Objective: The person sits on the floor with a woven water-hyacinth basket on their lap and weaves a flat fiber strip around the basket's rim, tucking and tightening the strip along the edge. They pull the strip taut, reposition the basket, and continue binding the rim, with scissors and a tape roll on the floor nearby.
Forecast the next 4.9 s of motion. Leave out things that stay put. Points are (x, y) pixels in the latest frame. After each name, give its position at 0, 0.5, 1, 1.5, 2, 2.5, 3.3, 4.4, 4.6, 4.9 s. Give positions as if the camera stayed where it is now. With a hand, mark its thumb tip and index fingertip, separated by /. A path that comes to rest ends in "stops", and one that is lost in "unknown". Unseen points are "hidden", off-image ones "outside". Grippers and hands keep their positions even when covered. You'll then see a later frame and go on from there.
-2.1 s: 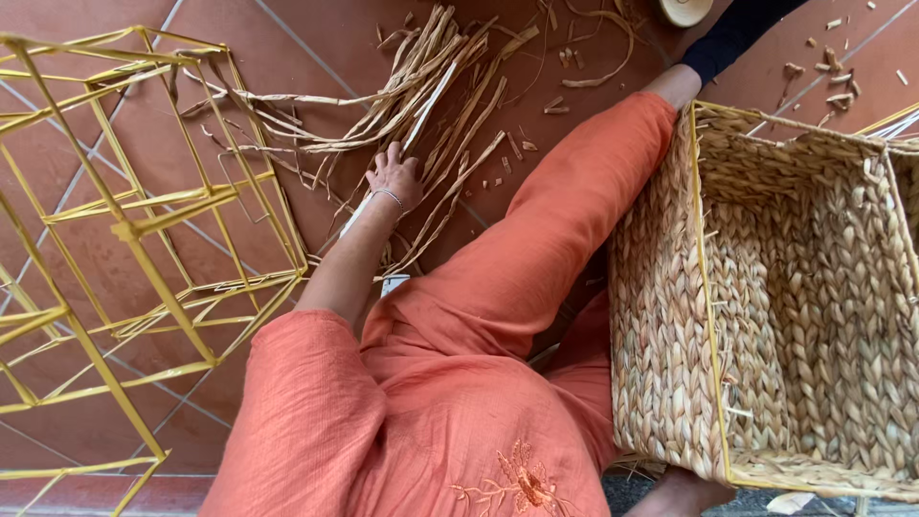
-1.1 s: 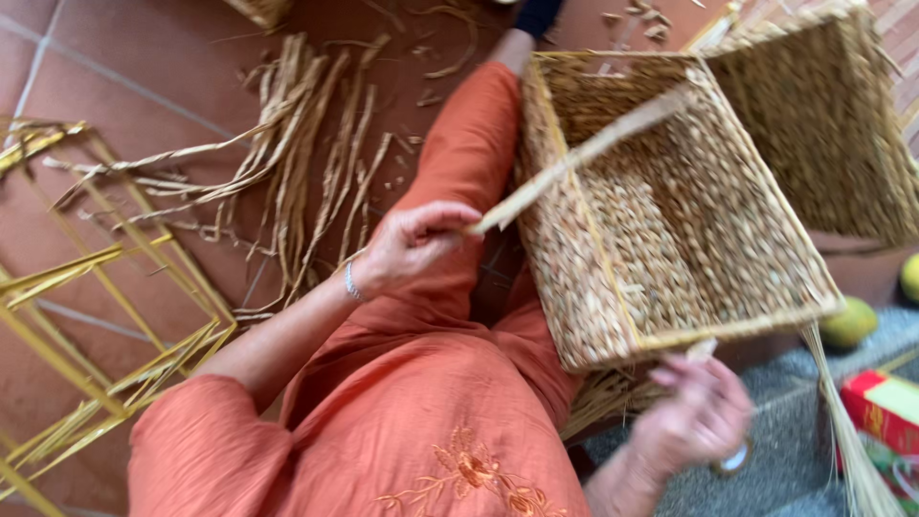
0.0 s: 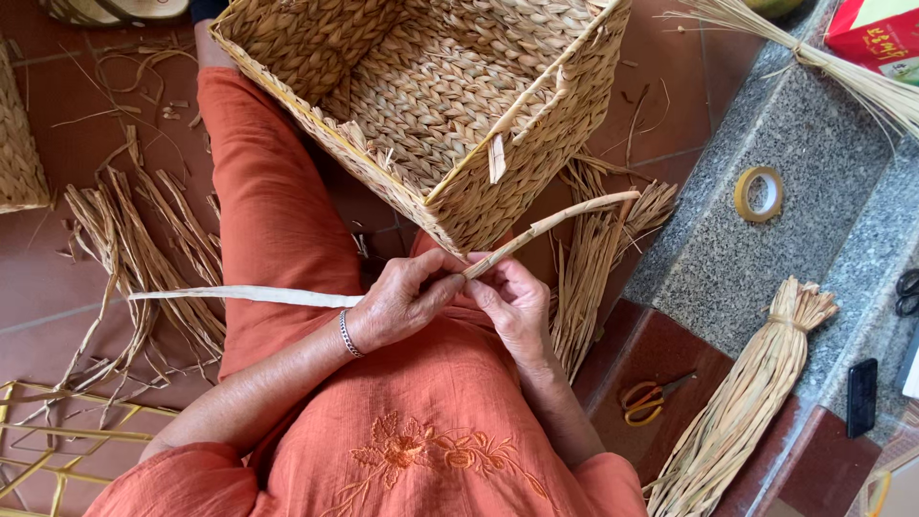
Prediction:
flat pale fiber strip: (395, 292) (386, 291) (396, 288) (380, 303) (350, 317) (357, 322) (375, 297) (354, 298) (349, 289) (354, 286)
orange-handled scissors: (655, 396) (655, 396) (655, 396) (655, 396) (655, 396) (659, 407) (580, 344) (628, 333) (659, 354) (651, 375)
left hand: (458, 278)/(460, 270) (426, 284)/(425, 282) (435, 295)/(448, 277) (473, 288)/(479, 274) (464, 297)/(473, 287) (453, 305)/(460, 296) (484, 268)/(492, 264) (489, 279)/(501, 270) (495, 291)/(509, 275) (502, 284)/(501, 280)
right hand: (472, 284)/(475, 257) (637, 256)/(645, 249) (538, 284)/(523, 265) (508, 274)/(497, 264) (633, 362)/(644, 364) (635, 396)/(660, 412) (610, 388)/(542, 325) (627, 309)/(630, 305) (646, 339)/(662, 340) (640, 366)/(671, 369)

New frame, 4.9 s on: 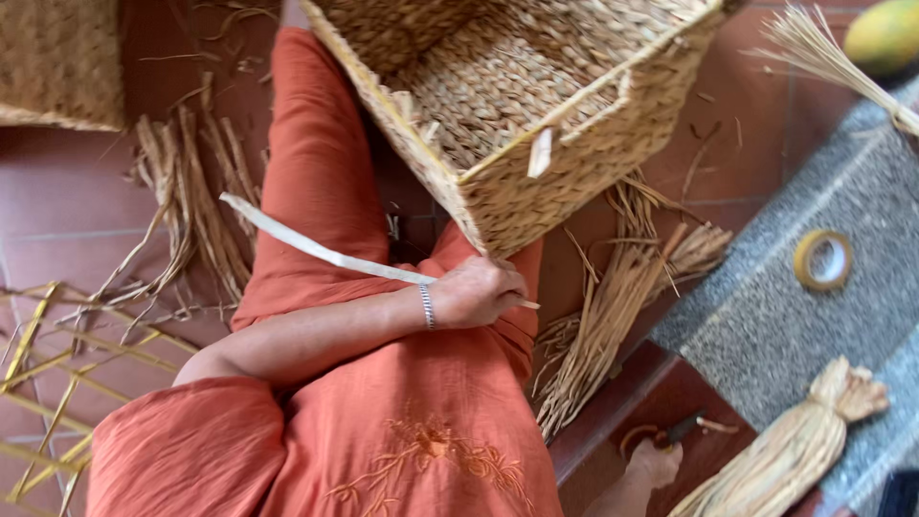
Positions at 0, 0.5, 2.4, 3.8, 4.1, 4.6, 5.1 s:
woven water-hyacinth basket: (503, 93) (503, 93) (499, 79) (497, 83) (496, 85) (494, 78) (493, 74)
flat pale fiber strip: (373, 269) (388, 241) hidden (517, 159) (520, 158) (528, 155) (534, 168)
left hand: (523, 301)/(523, 297) (552, 273)/(571, 254) (471, 218)/(475, 178) (509, 160)/(510, 148) (512, 160)/(514, 148) (516, 140)/(522, 139) (501, 123)/(501, 130)
right hand: (654, 422)/(688, 434) (595, 311)/(578, 291) unknown

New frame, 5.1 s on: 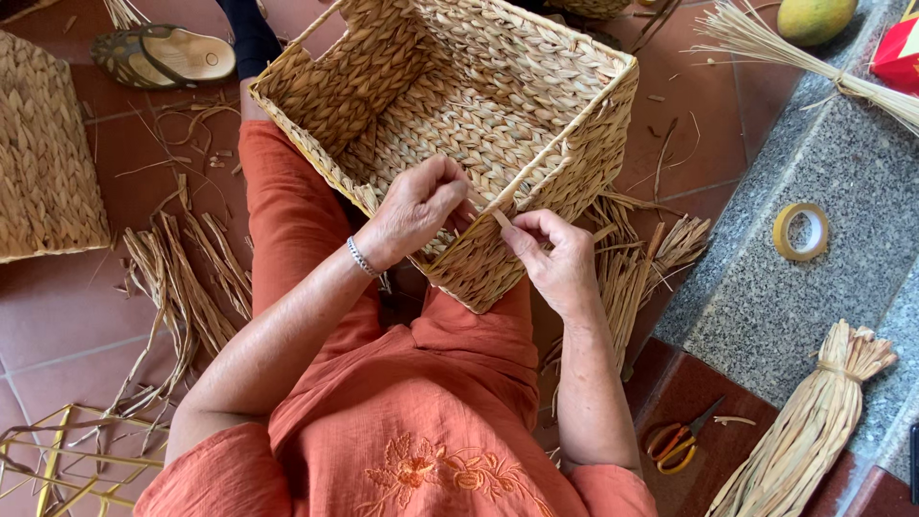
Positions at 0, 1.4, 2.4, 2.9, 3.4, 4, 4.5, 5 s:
woven water-hyacinth basket: (448, 136) (445, 131) (456, 105) (451, 110) (450, 124) stops
flat pale fiber strip: (503, 220) (500, 288) (299, 83) (246, 69) (322, 144) (418, 240) (446, 220) (430, 224)
left hand: (463, 185)/(465, 190) (480, 226)/(475, 209) (300, 39)/(318, 40) outside unknown
right hand: (503, 230)/(508, 225) (501, 318)/(498, 329) (490, 189)/(503, 182) (492, 204)/(504, 199) (492, 220)/(501, 214) (486, 224)/(499, 216) stops

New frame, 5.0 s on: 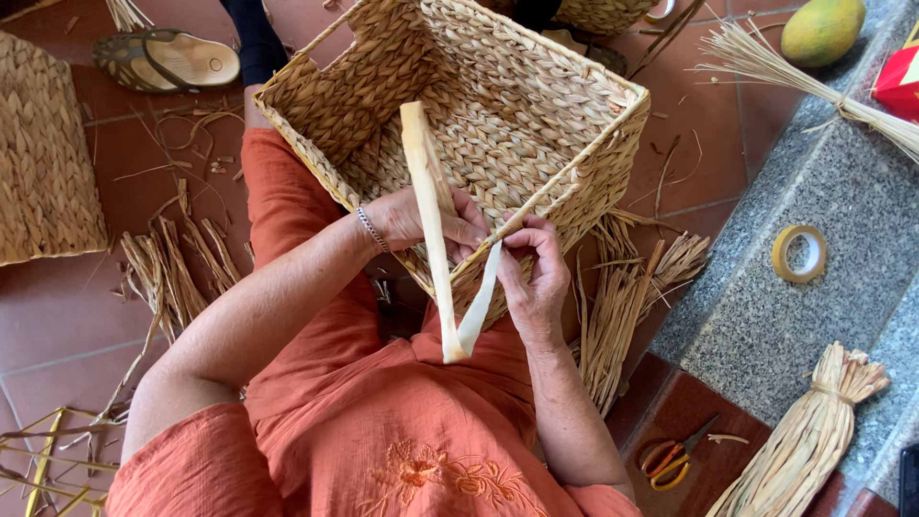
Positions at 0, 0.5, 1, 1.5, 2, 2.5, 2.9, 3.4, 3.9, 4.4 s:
woven water-hyacinth basket: (457, 141) (456, 142) (459, 145) (455, 145) (456, 146) (456, 141) (453, 146) (452, 147) (456, 148) (463, 161)
flat pale fiber strip: (435, 244) (406, 218) (408, 256) (400, 243) (393, 251) (481, 305) (489, 260) (526, 338) (536, 358) (485, 292)
left hand: (486, 236)/(486, 237) (494, 233)/(491, 231) (477, 243)/(477, 241) (480, 246)/(475, 239) (476, 242)/(476, 233) (487, 237)/(487, 229) (482, 243)/(486, 227) (478, 245)/(486, 229) (487, 245)/(477, 237) (476, 249)/(463, 245)
right hand: (496, 250)/(508, 241) (499, 246)/(508, 237) (488, 256)/(506, 244) (485, 256)/(499, 250) (483, 261)/(499, 252) (516, 316)/(530, 312) (574, 393)/(582, 395) (591, 453)/(595, 458) (605, 470)/(602, 465) (492, 302)/(497, 294)

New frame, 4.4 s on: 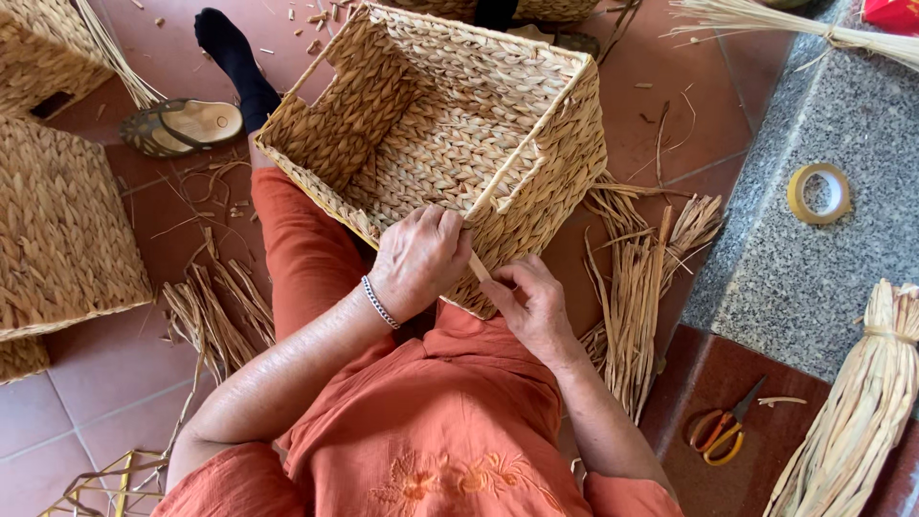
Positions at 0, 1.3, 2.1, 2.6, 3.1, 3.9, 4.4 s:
flat pale fiber strip: (481, 273) (446, 272) (326, 135) (305, 138) (284, 141) (414, 169) (423, 126)
left hand: (464, 233)/(450, 230) (459, 227)/(444, 233) (227, 57)/(252, 68) unknown
right hand: (490, 283)/(495, 274) (483, 256)/(476, 257) (464, 244)/(467, 210) (461, 257)/(464, 236) (465, 255)/(463, 237) (473, 254)/(476, 232) (466, 251)/(476, 218)

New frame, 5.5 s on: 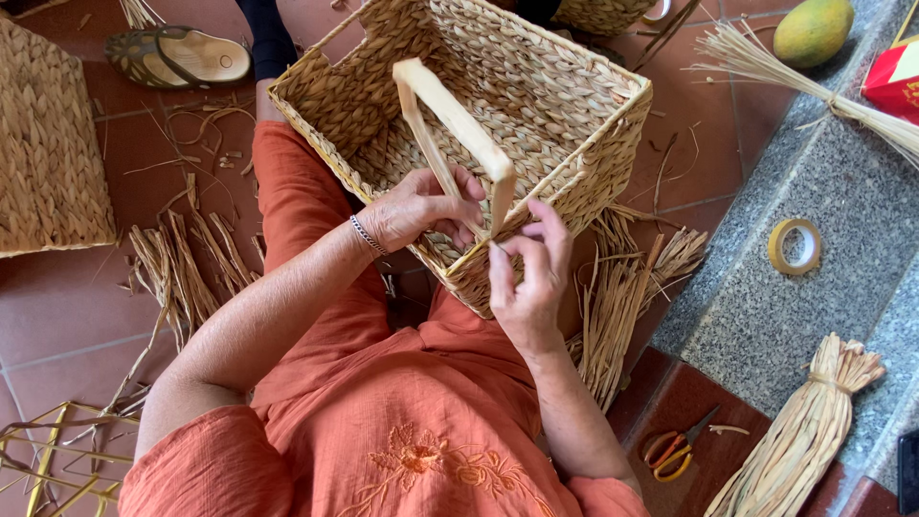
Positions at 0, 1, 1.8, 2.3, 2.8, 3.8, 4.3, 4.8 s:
flat pale fiber strip: (452, 115) (540, 345) (497, 271) (483, 279) (486, 284) (368, 123) (328, 115) (291, 111)
left hand: (477, 208)/(480, 193) (474, 235)/(482, 225) (487, 233)/(475, 234) (474, 258)/(480, 235) (471, 275)/(492, 212) (356, 73)/(373, 98) (261, 19)/outside outside
right hand: (503, 245)/(513, 248) (596, 467)/(603, 472) (505, 285)/(508, 277) (478, 298)/(484, 313) (480, 315)/(486, 332) (479, 240)/(479, 230) (496, 253)/(515, 233) (486, 253)/(501, 251)

